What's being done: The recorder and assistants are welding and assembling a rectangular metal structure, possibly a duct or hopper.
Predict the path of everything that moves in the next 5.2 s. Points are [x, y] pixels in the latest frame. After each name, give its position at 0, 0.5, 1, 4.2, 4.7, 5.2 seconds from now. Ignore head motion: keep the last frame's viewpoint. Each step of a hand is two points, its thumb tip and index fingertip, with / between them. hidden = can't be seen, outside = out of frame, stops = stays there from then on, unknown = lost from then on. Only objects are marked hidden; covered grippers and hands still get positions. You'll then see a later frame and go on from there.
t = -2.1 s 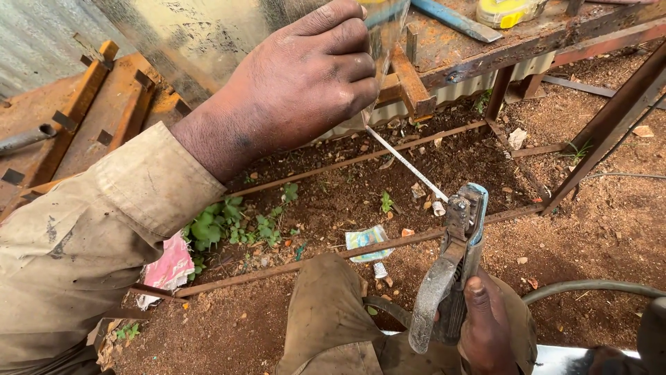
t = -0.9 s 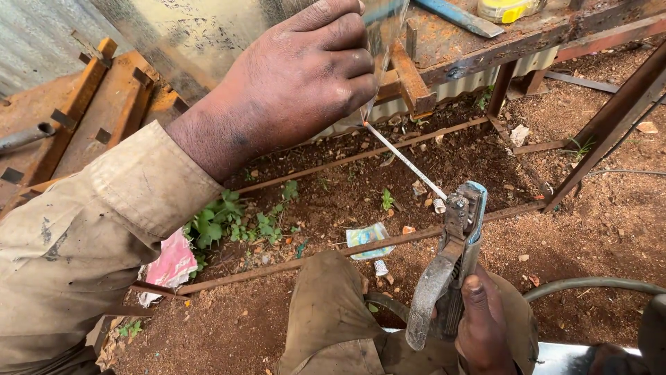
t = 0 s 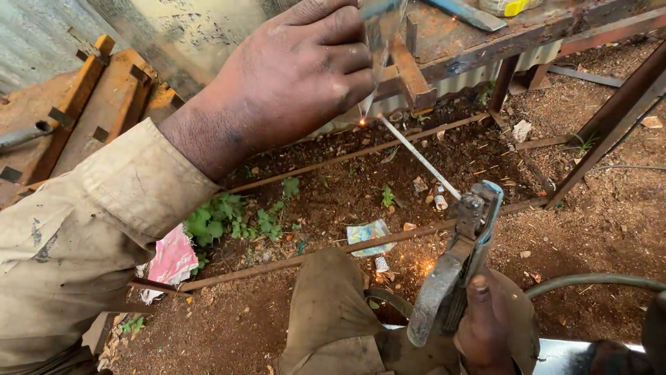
welding electrode holder with rod: [460, 258] [452, 256] [474, 257] [453, 217] [478, 227] [498, 234]
left hand: [343, 91]/[350, 80] [349, 89]/[371, 72] [360, 82]/[368, 67] unknown
right hand: [486, 276]/[457, 262] [473, 274]/[438, 264] [494, 279]/[461, 264] [474, 247]/[430, 216] [484, 253]/[436, 222] [506, 263]/[453, 233]

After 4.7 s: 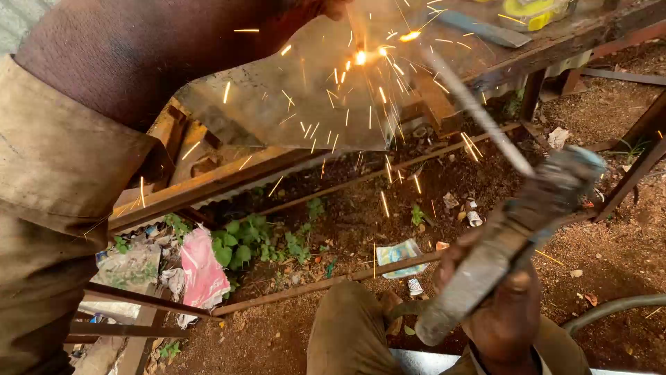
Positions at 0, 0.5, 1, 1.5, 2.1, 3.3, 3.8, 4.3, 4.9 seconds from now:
welding electrode holder with rod: [510, 242] [535, 249] [515, 352] outside outside [426, 283] [418, 190] [345, 175] [422, 208]
right hand: [517, 272]/[463, 238] [547, 283]/[484, 249] outside/[482, 340] outside outside [312, 295]/[307, 265] [321, 115]/[350, 133] [279, 123]/[318, 142] [352, 141]/[368, 136]

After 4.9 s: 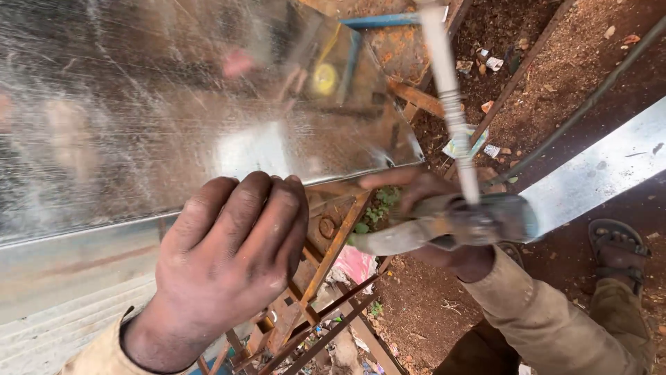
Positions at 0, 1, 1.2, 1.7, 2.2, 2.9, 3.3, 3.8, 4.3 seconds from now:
welding electrode holder with rod: [453, 224] [476, 244] [476, 261] [471, 256] [462, 252] [480, 256] [461, 257] [460, 258] [477, 249]
left hand: [286, 212]/[287, 179] [284, 175]/[296, 151] [289, 169]/[294, 154] [293, 179]/[299, 167] [293, 179]/[295, 171] [290, 166]/[293, 160] [296, 176]/[300, 163] [290, 191]/[299, 170] [289, 176]/[296, 163]
right hand: [401, 231]/[399, 207] [497, 268]/[488, 223] [459, 339]/[486, 225] [452, 326]/[470, 235] [446, 326]/[459, 233] [454, 323]/[485, 221] [442, 325]/[460, 243] [444, 326]/[459, 241] [454, 315]/[474, 227]

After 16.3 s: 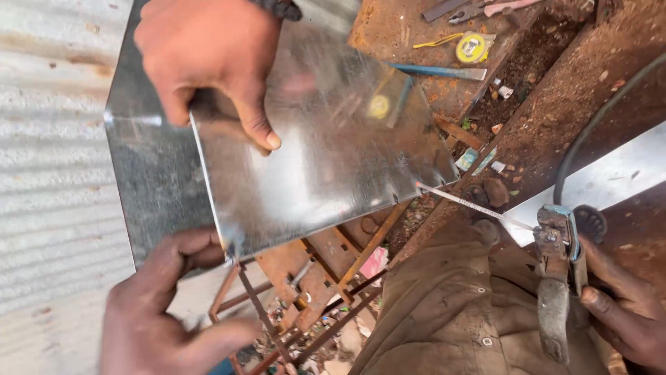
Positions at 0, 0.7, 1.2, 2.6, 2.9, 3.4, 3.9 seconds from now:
welding electrode holder with rod: [558, 276] [583, 272] [483, 249] [477, 261] [482, 260] [474, 260] [473, 260]
left hand: [257, 309]/[211, 238] [289, 181]/[190, 189] [300, 175]/[198, 193] [301, 179]/[203, 196] [306, 182]/[206, 197] [309, 175]/[206, 192] [302, 183]/[205, 199]
right hand: [582, 292]/[567, 242] [618, 289]/[597, 231] [483, 331]/[479, 219] [470, 324]/[476, 213] [471, 321]/[478, 219] stops

